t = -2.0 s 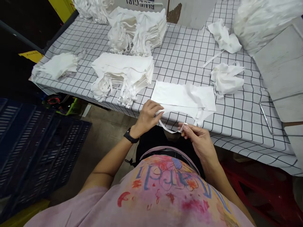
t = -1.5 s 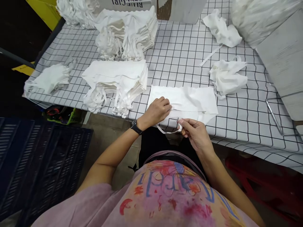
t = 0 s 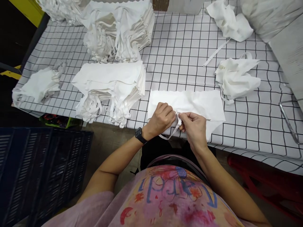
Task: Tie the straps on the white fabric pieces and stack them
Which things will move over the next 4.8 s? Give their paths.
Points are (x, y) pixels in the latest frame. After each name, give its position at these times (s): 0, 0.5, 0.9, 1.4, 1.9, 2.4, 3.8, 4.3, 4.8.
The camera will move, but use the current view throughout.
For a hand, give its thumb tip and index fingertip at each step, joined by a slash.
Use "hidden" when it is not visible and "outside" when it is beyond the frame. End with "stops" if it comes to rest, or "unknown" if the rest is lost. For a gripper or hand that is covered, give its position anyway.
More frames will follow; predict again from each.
white fabric camisole with straps: (187, 108) (187, 107) (182, 106) (181, 106) (184, 103) (190, 86) (185, 86) (190, 83) (223, 23)
left hand: (175, 114)/(173, 118) (173, 113)/(172, 120) (165, 117)/(171, 117) (157, 100)/(154, 91) (156, 94)/(156, 85) (165, 83)/(168, 79) (166, 78)/(164, 67) (171, 68)/(165, 66) outside
right hand: (179, 113)/(179, 117) (176, 115)/(179, 120) (200, 110)/(198, 114) (219, 92)/(222, 93) (233, 91)/(233, 85) (235, 79)/(235, 75) (226, 76)/(232, 77) (244, 71)/(250, 65) outside

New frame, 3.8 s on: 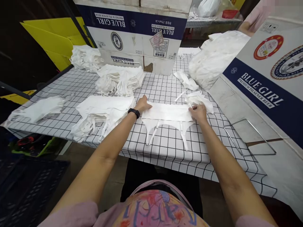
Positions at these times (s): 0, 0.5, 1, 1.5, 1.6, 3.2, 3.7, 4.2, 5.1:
white fabric camisole with straps: (168, 114) (170, 112) (179, 82) (179, 76) (175, 89) (45, 108) stops
white fabric camisole with straps: (200, 100) (200, 100) (200, 100) (200, 100) (200, 100) (200, 100) (197, 100) (200, 107) (181, 131)
left hand: (150, 108)/(149, 101) (151, 102)/(147, 101) (140, 67)/(141, 68) unknown
right hand: (188, 108)/(192, 109) (194, 106)/(198, 103) (217, 73)/(221, 70) (209, 58)/(218, 57) (174, 76)/(183, 76) (167, 131)/(168, 136) (206, 102)/(205, 98) (205, 105)/(203, 105) (194, 127)/(193, 122)

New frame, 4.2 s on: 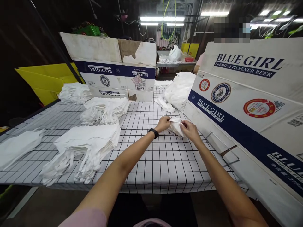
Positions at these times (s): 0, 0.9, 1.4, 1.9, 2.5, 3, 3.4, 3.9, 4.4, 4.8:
white fabric camisole with straps: (177, 127) (162, 150) (162, 138) (166, 134) (168, 133) (174, 136) (171, 136) (172, 136) (175, 139) (164, 148)
left hand: (172, 122)/(172, 124) (163, 145)/(160, 133) (165, 126)/(162, 124) (172, 140)/(165, 133) (170, 124)/(165, 124) (194, 148)/(189, 140) (179, 151)/(175, 143) (163, 148)/(163, 143) (161, 135)/(158, 139) (147, 162)/(144, 162)
right hand: (180, 125)/(179, 125) (175, 146)/(174, 142) (186, 134)/(181, 131) (170, 144)/(171, 143) (183, 146)/(184, 139) outside (238, 190)/(227, 182) (183, 154)/(179, 149) (193, 145)/(190, 144) (180, 156)/(178, 153)

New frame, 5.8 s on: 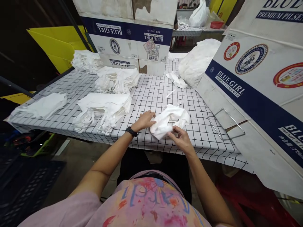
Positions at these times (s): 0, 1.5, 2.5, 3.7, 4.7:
white fabric camisole with straps: (169, 121) (200, 125) (191, 93) (177, 111) (167, 101)
left hand: (155, 122)/(155, 119) (207, 103)/(205, 106) (157, 86)/(152, 85) (179, 90)/(183, 74) (156, 62)/(147, 61)
right hand: (167, 132)/(168, 134) (204, 103)/(198, 95) (235, 78)/(236, 77) (186, 86)/(188, 90) (192, 115)/(198, 119)

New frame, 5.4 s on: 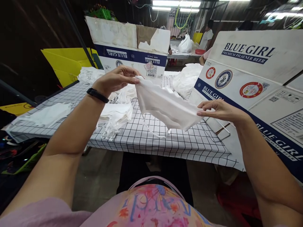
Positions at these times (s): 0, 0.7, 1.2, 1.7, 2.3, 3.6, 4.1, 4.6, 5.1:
white fabric camisole with straps: (166, 107) (162, 104) (180, 88) (177, 132) (161, 121) (160, 118) stops
left hand: (142, 78)/(138, 78) (132, 73)/(132, 68) (123, 62)/(126, 50) (132, 103)/(130, 96) (141, 111)/(141, 107) (179, 129)/(181, 120) (179, 133)/(182, 121) (179, 133)/(181, 120) (178, 124)/(179, 117)
right hand: (198, 115)/(204, 118) (195, 116)/(206, 121) (234, 91)/(239, 85) unknown

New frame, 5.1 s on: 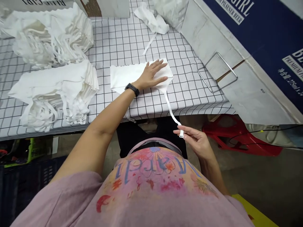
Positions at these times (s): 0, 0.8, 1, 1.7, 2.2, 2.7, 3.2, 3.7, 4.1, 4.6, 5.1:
left hand: (167, 81)/(167, 67) (152, 79)/(152, 82) (151, 77)/(152, 80) (152, 75)/(151, 80) (152, 75)/(150, 83) (150, 76)/(150, 83) (151, 81)/(151, 85) (131, 112)/(134, 114) (133, 122)/(129, 120) (128, 129)/(124, 123) (125, 135)/(127, 144)
right hand: (182, 134)/(177, 128) (158, 83)/(159, 85) (157, 78)/(158, 83) (155, 76)/(155, 80) (152, 77)/(154, 82) (151, 79)/(155, 84) (155, 91)/(158, 91) (161, 114)/(161, 113) (137, 124)/(135, 122) (135, 104)/(123, 98) (138, 105)/(124, 98)

